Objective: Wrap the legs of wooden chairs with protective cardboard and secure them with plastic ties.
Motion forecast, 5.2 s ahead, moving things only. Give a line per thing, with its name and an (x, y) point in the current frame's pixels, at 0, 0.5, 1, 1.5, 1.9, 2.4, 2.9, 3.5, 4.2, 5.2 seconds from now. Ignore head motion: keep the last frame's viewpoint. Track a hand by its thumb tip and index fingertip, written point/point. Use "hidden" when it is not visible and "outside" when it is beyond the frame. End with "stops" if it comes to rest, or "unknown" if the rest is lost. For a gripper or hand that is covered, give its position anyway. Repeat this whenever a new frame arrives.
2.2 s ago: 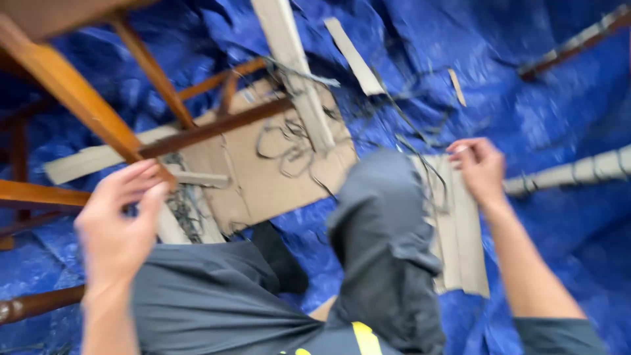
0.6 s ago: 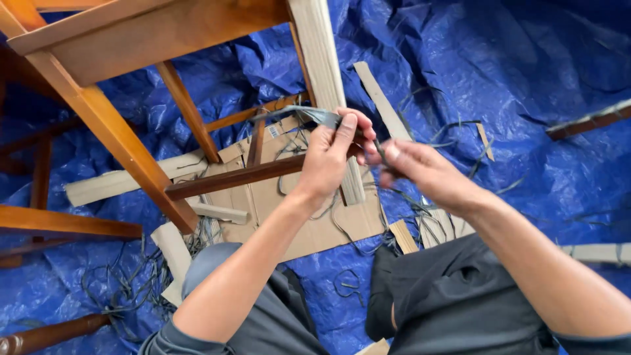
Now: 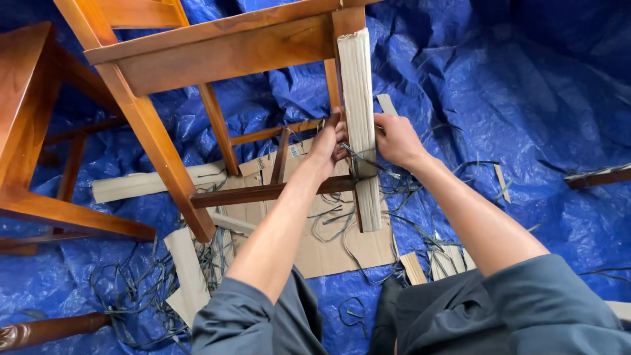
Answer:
gray plastic tie: (377, 126) (338, 105) (346, 113) (334, 112) (357, 141) (349, 132) (362, 140) (352, 122) (361, 124) (340, 118)
left hand: (337, 109)/(353, 120) (327, 99)/(337, 99) (316, 124)/(316, 118) (339, 147)/(336, 140) (359, 149)/(360, 142) (339, 129)/(344, 119) (349, 123)/(347, 140) (325, 111)/(328, 121) (359, 126)/(355, 117) (338, 123)/(332, 124)
right hand: (374, 126)/(367, 119) (390, 111)/(384, 104) (378, 125)/(374, 120) (358, 120)/(362, 117) (359, 140)/(348, 124) (350, 131)/(349, 131) (375, 144)/(357, 126) (371, 129)/(377, 129) (360, 120)/(366, 120) (353, 119)/(350, 114)

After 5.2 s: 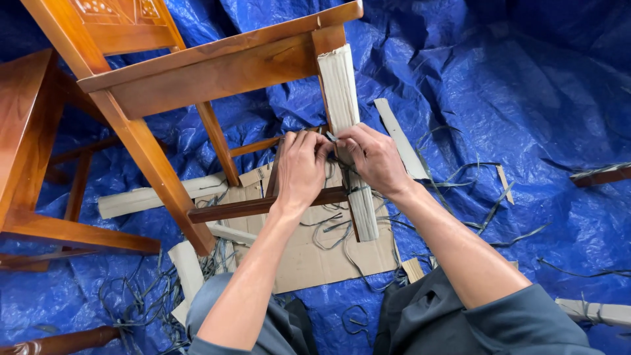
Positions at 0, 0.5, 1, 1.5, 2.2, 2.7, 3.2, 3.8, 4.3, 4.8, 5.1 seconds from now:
gray plastic tie: (332, 138) (335, 137) (336, 142) (338, 131) (339, 134) (349, 124) stops
gray plastic tie: hidden hidden hidden hidden hidden hidden hidden (468, 272) (472, 275) (464, 158) (389, 180)
left hand: (330, 144)/(324, 146) (327, 129)/(326, 131) (330, 143)/(331, 134) (331, 135)/(329, 128) (327, 132)/(324, 128) (317, 127)/(315, 116) (259, 142)/(254, 135) (246, 151)/(242, 144) (266, 152)/(262, 147) (317, 172)/(316, 169) (345, 226)/(348, 208)
right hand: (344, 140)/(340, 135) (339, 142)/(337, 137) (341, 145)/(337, 139) (340, 133)/(344, 127) (344, 138)/(352, 135) (392, 110)/(400, 107) (491, 207)/(487, 210) (468, 274)/(476, 277) (491, 260)/(491, 260) (468, 137)/(465, 139) (402, 175)/(399, 175)

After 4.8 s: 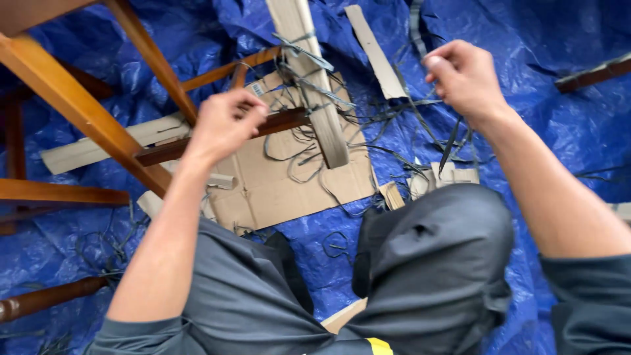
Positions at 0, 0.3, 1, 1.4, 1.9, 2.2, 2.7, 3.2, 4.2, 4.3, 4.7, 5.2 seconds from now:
gray plastic tie: (434, 84) (356, 117) (347, 127) (338, 130) (314, 142) (307, 151) (309, 160) (301, 155) (316, 135) (317, 133) (318, 134) (312, 138)
left hand: (264, 113)/(265, 111) (308, 172)/(311, 152) (304, 145)/(311, 146) (297, 135)/(303, 145) (298, 155)/(295, 157) (306, 170)/(300, 169) (312, 169)/(304, 171) (294, 151)/(302, 147) (279, 134)/(285, 134) (277, 135)/(284, 135) (282, 137)/(286, 138) (287, 138)/(290, 141)
right hand: (437, 57)/(435, 59) (370, 110)/(367, 110) (356, 126)/(361, 126) (364, 128)/(374, 127) (329, 147)/(336, 143) (314, 153)/(317, 143) (314, 155)/(311, 149) (313, 163)/(307, 155) (329, 142)/(335, 140) (334, 140)/(341, 139) (330, 148)/(330, 137) (319, 143)/(320, 140)

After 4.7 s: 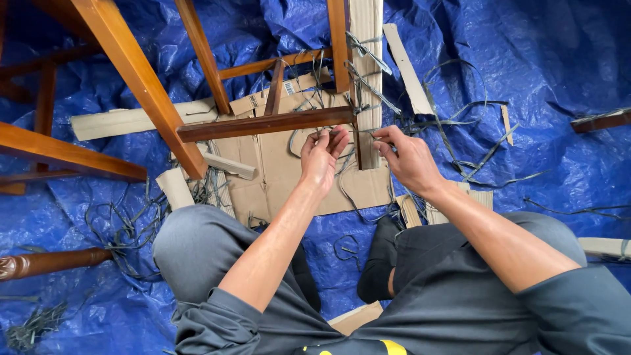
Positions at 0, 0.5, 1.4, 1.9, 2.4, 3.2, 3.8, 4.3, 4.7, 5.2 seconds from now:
left hand: (324, 130)/(328, 132) (334, 131)/(335, 135) (354, 139)/(353, 134) (349, 140)/(346, 138) (358, 134)/(352, 135) (354, 141)/(356, 130) (354, 129)/(355, 132) (347, 126)/(347, 132) (338, 130)/(341, 134) (350, 148)/(351, 151)
right hand: (379, 145)/(380, 135) (374, 138)/(375, 136) (371, 135)/(372, 131) (368, 137)/(363, 131) (363, 137)/(361, 130) (363, 140)/(363, 135) (370, 138)/(367, 132) (373, 141)/(378, 138) (422, 155)/(428, 149) (424, 221)/(426, 215)

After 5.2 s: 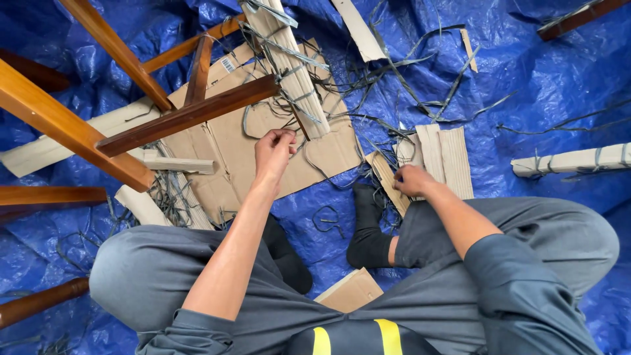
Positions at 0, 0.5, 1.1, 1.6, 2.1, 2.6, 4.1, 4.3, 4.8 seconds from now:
gray plastic tie: (396, 174) (375, 145) (318, 123) (323, 126) (293, 129) (288, 132) (289, 138) (299, 140) (297, 140)
left hand: (291, 132)/(295, 135) (285, 130)/(287, 126) (303, 133)/(304, 111) (294, 132)/(295, 132) (277, 139)/(275, 144) (272, 150)/(272, 152) (301, 157)/(299, 157) (302, 150)/(301, 149) (301, 147)/(293, 130)
right hand: (396, 186)/(398, 180) (376, 127)/(371, 120) (337, 103)/(331, 100) (357, 109)/(353, 109) (328, 138)/(330, 132) (328, 126)/(326, 117) (304, 138)/(304, 130) stops

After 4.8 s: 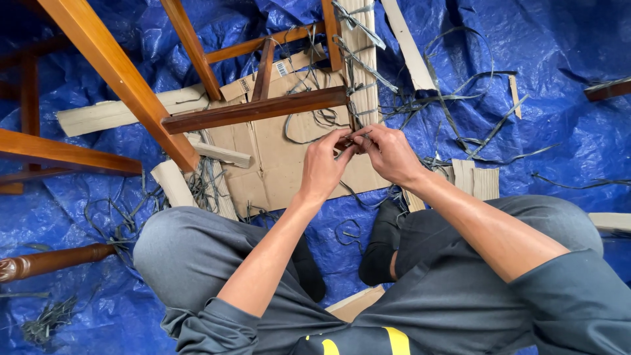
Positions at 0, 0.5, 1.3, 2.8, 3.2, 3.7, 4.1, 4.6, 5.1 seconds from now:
gray plastic tie: (351, 141) (357, 138) (357, 147) (368, 138) (367, 136) (363, 137) (362, 131) stops
left hand: (355, 148)/(350, 131) (352, 142)/(350, 138) (354, 147)/(353, 141) (342, 130)/(347, 130) (345, 131)/(346, 127) (359, 139)/(358, 135) (356, 134)/(352, 134) (359, 138)/(353, 140) (339, 131)/(339, 132)
right hand: (360, 140)/(357, 137) (365, 136)/(363, 133) (365, 150)/(363, 143) (379, 150)/(385, 149) (382, 143)/(387, 142) (370, 137)/(375, 134) (374, 138)/(375, 129) (378, 136)/(378, 130) (383, 138)/(384, 132)

